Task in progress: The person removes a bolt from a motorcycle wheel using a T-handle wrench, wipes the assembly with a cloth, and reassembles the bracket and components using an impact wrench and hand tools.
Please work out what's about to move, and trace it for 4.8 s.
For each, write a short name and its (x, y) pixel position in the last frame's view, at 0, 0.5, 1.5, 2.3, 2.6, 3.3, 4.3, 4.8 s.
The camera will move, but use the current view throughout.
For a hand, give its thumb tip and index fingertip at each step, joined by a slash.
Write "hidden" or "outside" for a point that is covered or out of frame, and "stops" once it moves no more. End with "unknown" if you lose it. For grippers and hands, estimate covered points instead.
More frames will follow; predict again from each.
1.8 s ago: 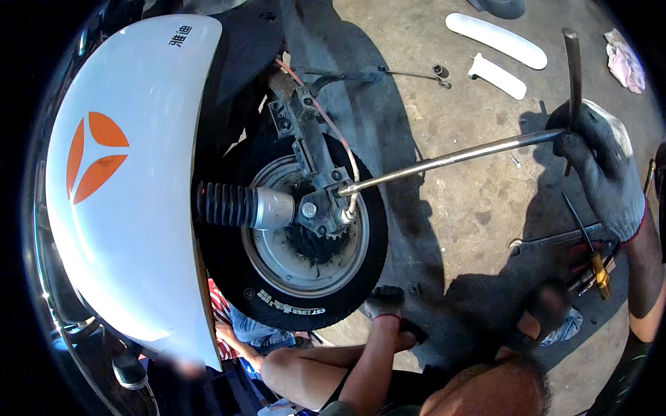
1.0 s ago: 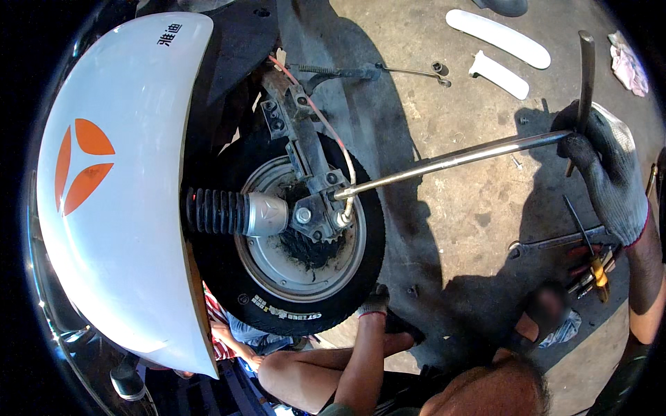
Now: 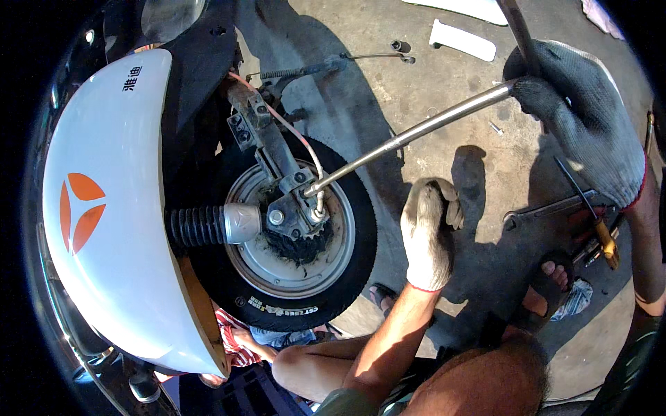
T-handle socket wrench: (421, 129) (407, 134) (398, 138) (399, 131) (393, 135) (401, 133) (398, 136) (406, 145)
left hand: (430, 194)/(448, 197) (414, 139)/(427, 107) (391, 130)/(426, 118) (368, 136)/(408, 116) (365, 138)/(400, 121) (364, 139)/(401, 126) (374, 135)/(418, 128) (376, 141)/(415, 136)
right hand: (533, 100)/(518, 63) (528, 83)/(521, 62) (534, 88)/(517, 51) (534, 61)/(513, 35) (525, 75)/(495, 18) (529, 86)/(506, 37) (499, 89)/(495, 76) (534, 128)/(513, 87)

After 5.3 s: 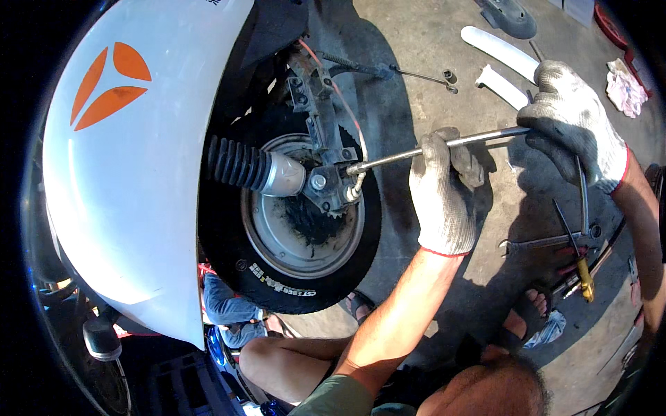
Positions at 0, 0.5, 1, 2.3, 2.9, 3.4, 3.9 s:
left hand: (432, 137)/(456, 135) (434, 137)/(462, 141) (429, 127)/(460, 128) (439, 142)/(465, 145) (462, 153)/(477, 159) (621, 176)/(614, 126) (623, 174)/(619, 123)
right hand: (539, 141)/(532, 118) (533, 132)/(538, 131) (574, 151)/(556, 101) (560, 147)/(550, 128) (545, 131)/(526, 113) (539, 129)/(527, 99) (537, 83)/(563, 62)

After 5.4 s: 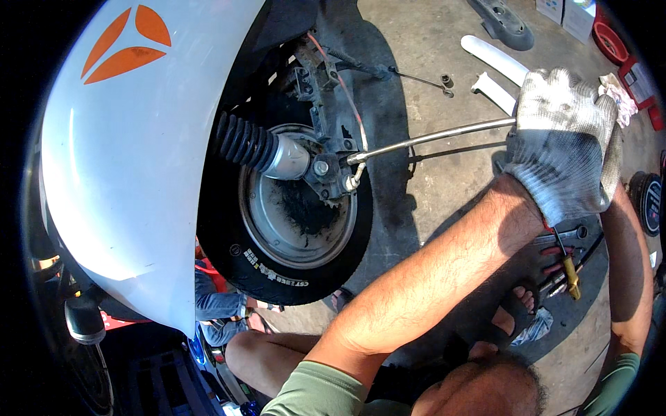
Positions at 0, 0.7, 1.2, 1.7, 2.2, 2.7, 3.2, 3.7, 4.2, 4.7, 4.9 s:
T-handle socket wrench: (443, 134) (444, 133) (436, 137) (444, 134) (438, 145) (474, 183) (479, 180) (453, 235) (433, 242) stops
dirty grey-white cloth: (536, 327) (536, 327) (536, 327) (536, 327) (536, 327) (536, 327) (536, 327) (536, 327) (538, 318) (449, 219) (391, 191)
left hand: (598, 177)/(595, 141) (602, 176)/(599, 142) (596, 156)/(590, 126) (598, 142)/(589, 120) (580, 168)/(569, 105) (368, 277)/(374, 274) (363, 277)/(369, 274) (343, 289)/(352, 286) (258, 299)/(256, 288) (278, 261)/(233, 257) (280, 258)/(237, 257)
right hand: (516, 122)/(502, 90) (523, 127)/(507, 95) (500, 126)/(480, 97) (513, 126)/(492, 95) (532, 132)/(519, 99) (539, 200)/(531, 203) (513, 245)/(514, 222) (481, 291)/(489, 273) (537, 326)/(543, 321) (461, 221)/(461, 205) (400, 194)/(405, 176)

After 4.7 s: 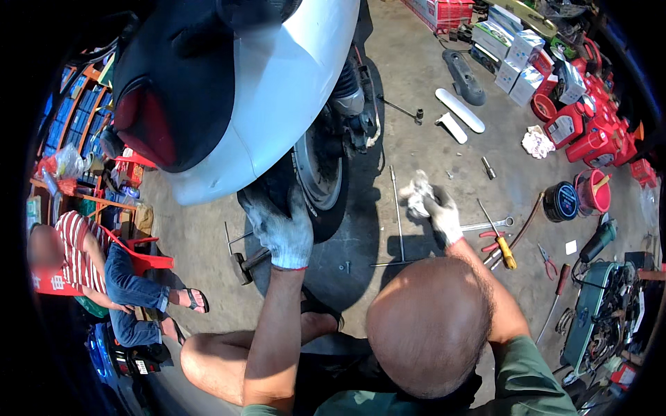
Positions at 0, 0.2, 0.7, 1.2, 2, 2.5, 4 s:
dirty grey-white cloth: (417, 194) (383, 165) (388, 160) (382, 162) (379, 162) (385, 231) (377, 260)
large silver combination wrench: (481, 226) (481, 226) (481, 226) (481, 226) (481, 226) (481, 226) (390, 193)
right hand: (426, 196)/(424, 188) (388, 168)/(389, 161) (388, 163)/(386, 150) (383, 167)/(383, 157) (385, 163)/(385, 158) (383, 224)/(380, 225) (383, 181)/(377, 189)

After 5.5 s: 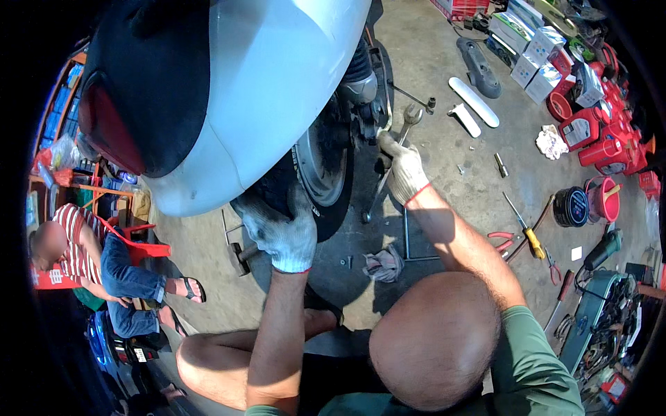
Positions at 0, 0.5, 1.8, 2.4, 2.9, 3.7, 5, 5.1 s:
large silver combination wrench: (390, 166) (397, 167) (395, 167) (397, 185) (380, 203) (384, 203) (390, 161) (388, 162)
right hand: (385, 138)/(381, 141) (391, 163)/(390, 158) (384, 157)/(381, 161) (385, 163)/(380, 173) (379, 154)/(380, 170) (379, 156)/(375, 170) (382, 154)/(383, 148) (378, 155)/(380, 146)

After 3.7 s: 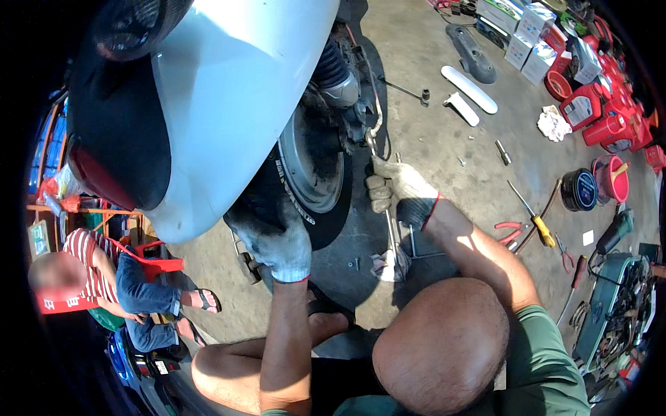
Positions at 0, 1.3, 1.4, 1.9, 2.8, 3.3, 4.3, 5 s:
large silver combination wrench: (386, 203) (390, 159) (389, 160) (396, 183) (397, 175) (388, 201) (386, 159) (406, 202)
right hand: (376, 156)/(372, 170) (380, 153)/(381, 147) (376, 155)/(378, 145) (383, 155)/(378, 168) (378, 155)/(379, 156) (372, 155)/(378, 178) (375, 148)/(375, 145) (401, 172)/(396, 186)

